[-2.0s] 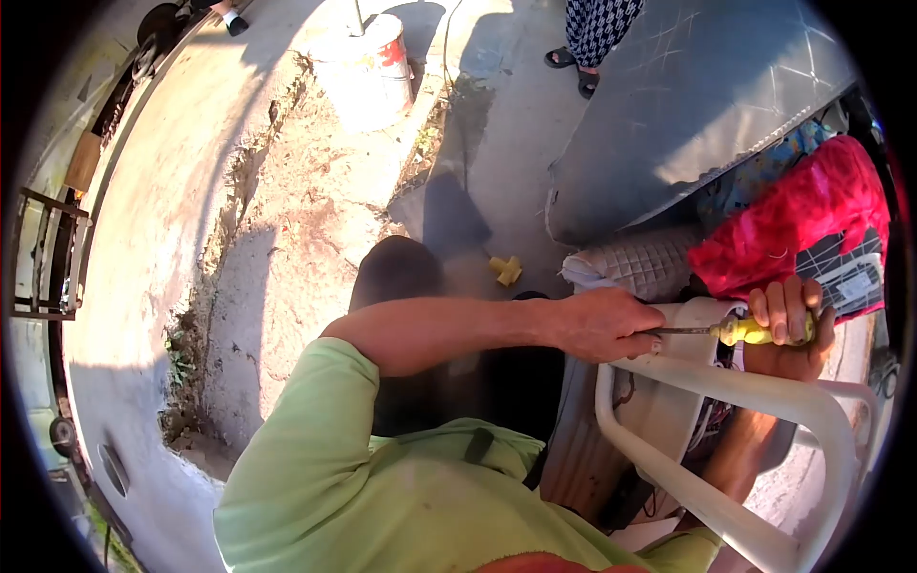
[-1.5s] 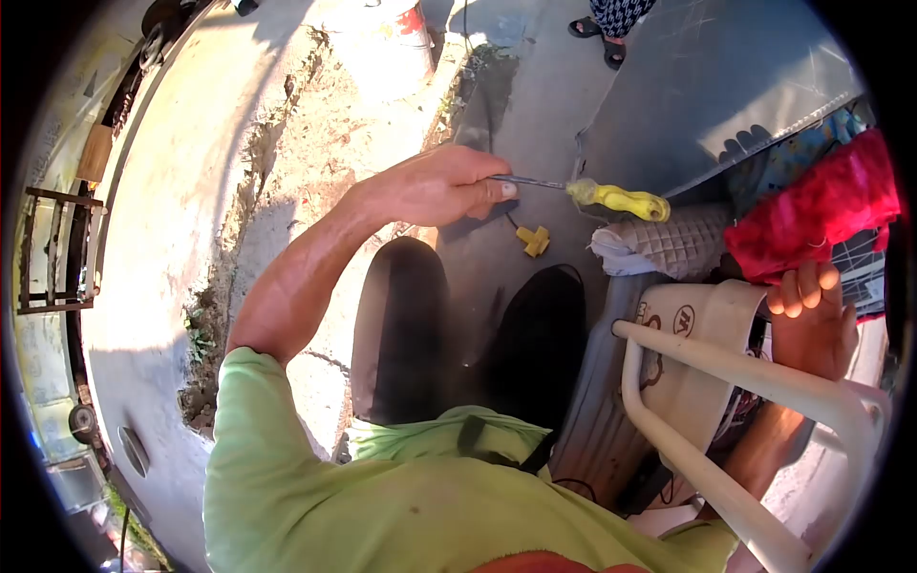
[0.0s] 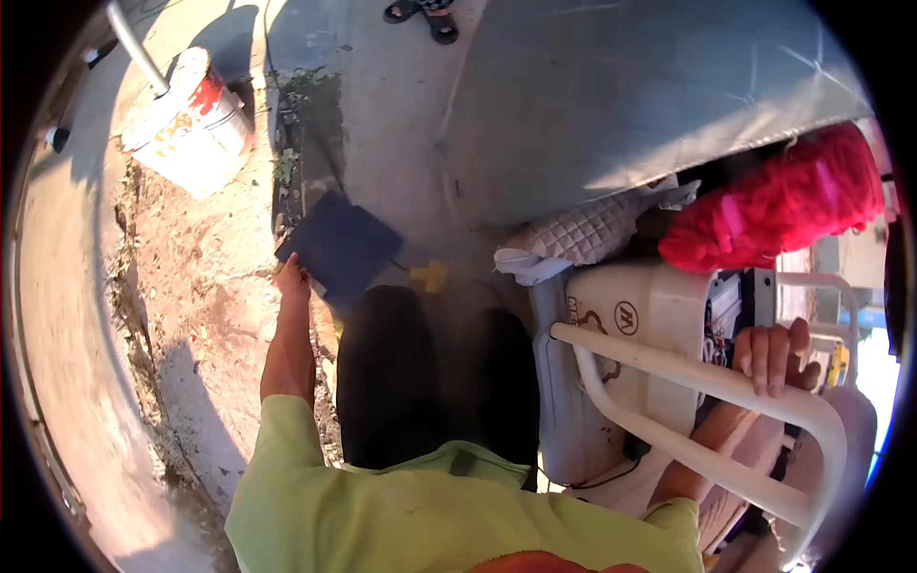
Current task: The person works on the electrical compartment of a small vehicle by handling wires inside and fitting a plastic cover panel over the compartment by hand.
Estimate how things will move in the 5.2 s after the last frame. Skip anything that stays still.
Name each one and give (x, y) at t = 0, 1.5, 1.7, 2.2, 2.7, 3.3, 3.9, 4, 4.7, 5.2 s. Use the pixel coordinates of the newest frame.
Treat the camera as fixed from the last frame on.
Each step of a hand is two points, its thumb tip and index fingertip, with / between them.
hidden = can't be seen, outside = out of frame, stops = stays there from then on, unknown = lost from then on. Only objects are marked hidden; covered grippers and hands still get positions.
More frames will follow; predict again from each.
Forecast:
black plastic cover panel: (340, 249) (653, 219) (686, 179) (788, 246) (821, 314) (708, 370) (714, 373) (715, 372) (715, 372) (723, 363)
left hand: (293, 251)/(295, 256) (554, 388)/(581, 354) (581, 376)/(612, 347) (660, 377)/(685, 331) (704, 374)/(715, 343) (666, 414)/(681, 403) (686, 455)/(714, 436) (694, 455)/(720, 437) (723, 433)/(697, 431) (723, 434)/(694, 430)
right hand: (819, 370)/(799, 355) (806, 366)/(793, 346) (798, 361)/(787, 340) (802, 350)/(799, 321) (830, 361)/(827, 345) (781, 340)/(775, 326) (776, 334)/(772, 320) (775, 334)/(771, 320) (775, 335)/(772, 321) (784, 333)/(782, 321)

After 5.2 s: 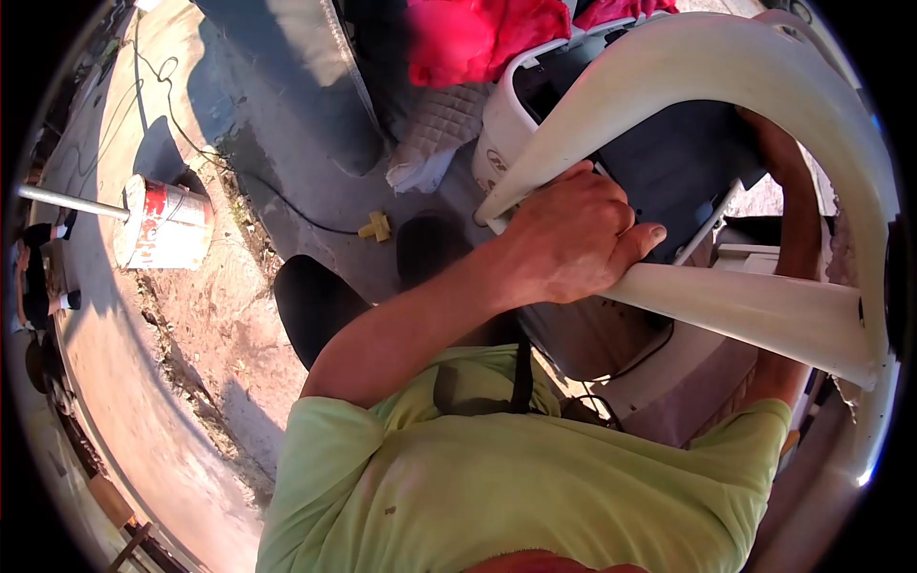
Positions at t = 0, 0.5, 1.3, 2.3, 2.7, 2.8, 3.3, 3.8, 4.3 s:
black plastic cover panel: (676, 165) (639, 156) (607, 182) (712, 84) (736, 103) (753, 119) (667, 165) (670, 172) (676, 163)
left hand: (649, 236)/(608, 248) (649, 236)/(625, 235) (638, 241)/(624, 235) (607, 223)/(602, 216) (614, 242)/(628, 223) (626, 242)/(635, 222) (643, 241)/(621, 242) (641, 239)/(617, 241) (633, 241)/(623, 236)
right hand: (735, 93)/(729, 84) (709, 107)/(708, 96) (698, 109)/(701, 103) (764, 140)/(748, 140) (751, 188)/(737, 180) (739, 203)/(726, 203) (739, 157)/(739, 151) (730, 146)/(725, 141) (726, 189)/(719, 182)

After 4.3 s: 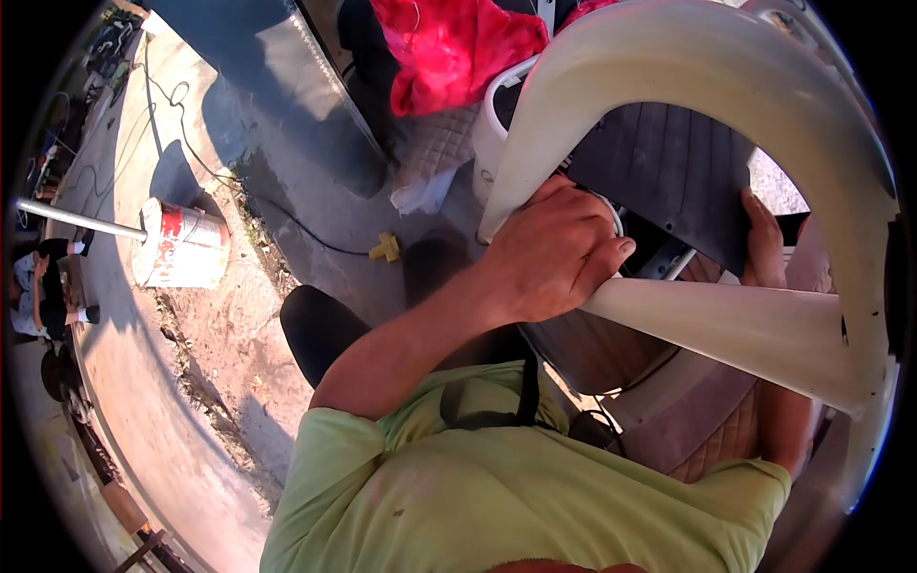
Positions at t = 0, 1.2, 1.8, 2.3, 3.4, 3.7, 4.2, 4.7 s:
black plastic cover panel: (671, 169) (746, 127) (741, 145) (737, 159) (738, 196) (711, 181) (687, 188) (677, 166)
left hand: (615, 254)/(608, 249) (604, 264)/(620, 243) (610, 262)/(626, 245) (455, 98)/(469, 100) (639, 125)/(630, 141) (644, 129)/(635, 144) (618, 144)/(617, 148) (586, 109)/(562, 119)
right hand: (723, 191)/(717, 185) (784, 211)/(772, 192) (756, 218)/(758, 214) (724, 234)/(725, 239) (739, 270)/(735, 275) (715, 245)/(709, 249) (695, 249)/(686, 252) (721, 251)/(702, 241)

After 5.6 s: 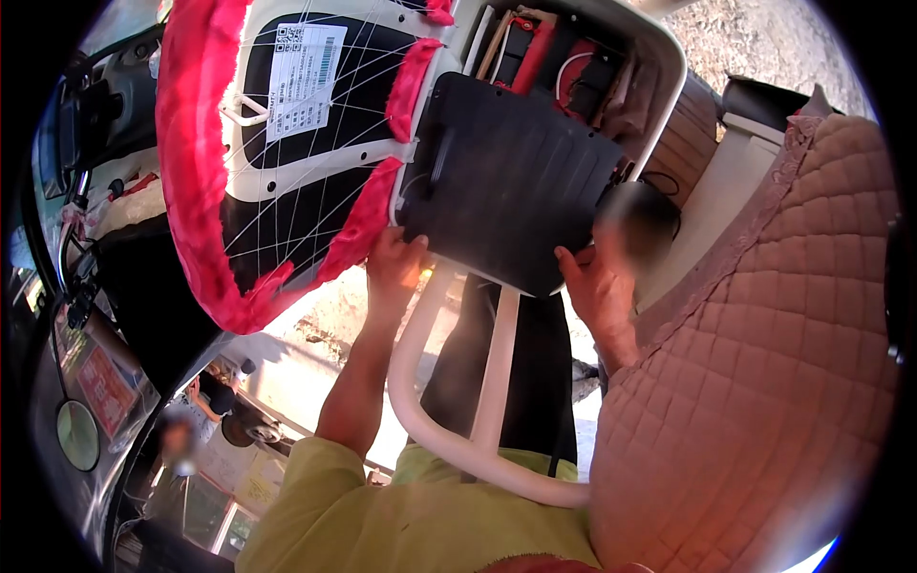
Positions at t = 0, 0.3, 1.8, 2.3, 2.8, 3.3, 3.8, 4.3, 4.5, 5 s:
black plastic cover panel: (509, 183) (510, 182) (520, 182) (521, 179) (520, 180) (512, 184) (510, 264) stops
left hand: (423, 243)/(410, 231) (426, 242)/(410, 233) (498, 234)/(502, 182) (498, 231)/(499, 183) (499, 219)/(500, 177) (499, 221)/(501, 179) (506, 236)/(512, 202) (501, 231)/(506, 199) (497, 227)/(502, 198) (495, 222)/(497, 192)
right hand: (562, 255)/(595, 226) (559, 258)/(610, 207) (588, 238)/(598, 209) (576, 238)/(596, 204) (572, 237)/(598, 203) (576, 243)/(605, 210) (550, 368)/(567, 348) (616, 406)/(633, 395) (658, 390)/(677, 386) (668, 364)/(690, 369)

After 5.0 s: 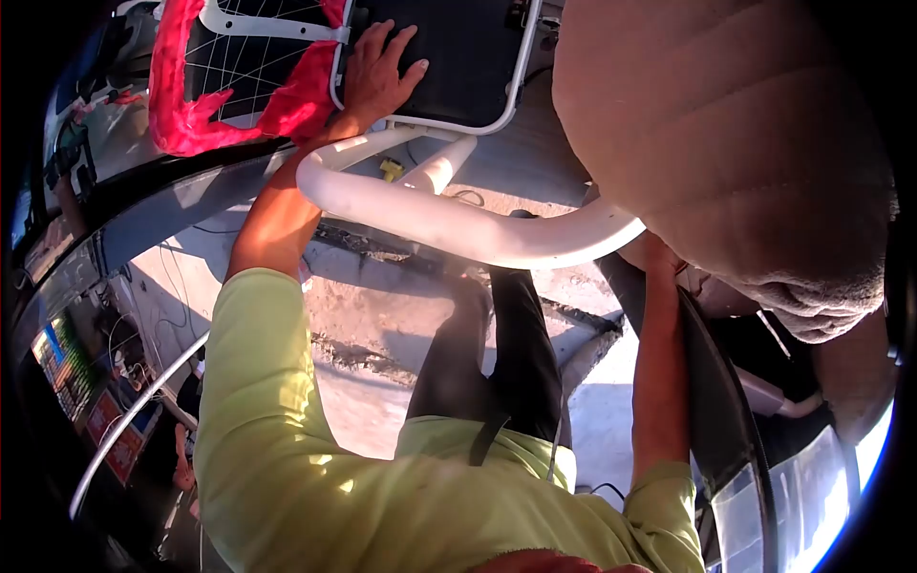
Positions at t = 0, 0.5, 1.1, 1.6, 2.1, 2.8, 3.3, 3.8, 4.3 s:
left hand: (423, 65)/(414, 30) (379, 64)/(371, 41) (493, 213)/(494, 207) (514, 299)/(513, 300) (521, 296)/(518, 294) (519, 287)/(518, 286) (519, 285)/(518, 283) (490, 276)/(501, 275) (440, 322)/(454, 316)
right hand: (671, 195)/(698, 190) (681, 190)/(697, 176) (672, 185)/(703, 179) (644, 185)/(654, 166) (574, 115)/(578, 109) (563, 103)/(574, 88) (566, 109)/(573, 92) (526, 186)/(526, 182) (449, 344)/(450, 339)

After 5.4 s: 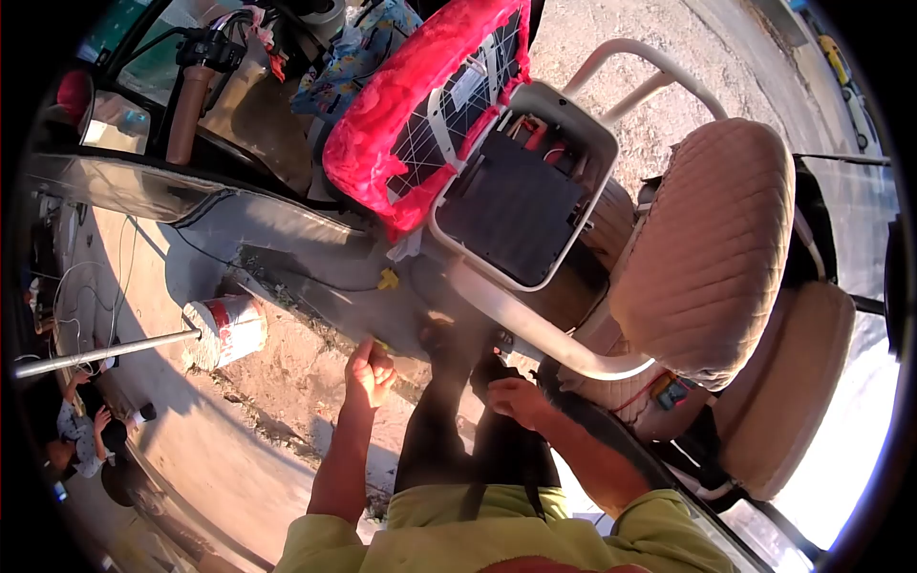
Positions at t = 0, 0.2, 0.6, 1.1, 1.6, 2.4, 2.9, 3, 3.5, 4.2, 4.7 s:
left hand: (364, 334)/(376, 357) (386, 253)/(397, 273) (531, 194)/(525, 197) (521, 196)/(536, 186) stops
right hand: (492, 393)/(488, 389) (524, 372)/(521, 370) (596, 310)/(597, 307) (588, 197)/(588, 190) (573, 181)/(573, 172) stops

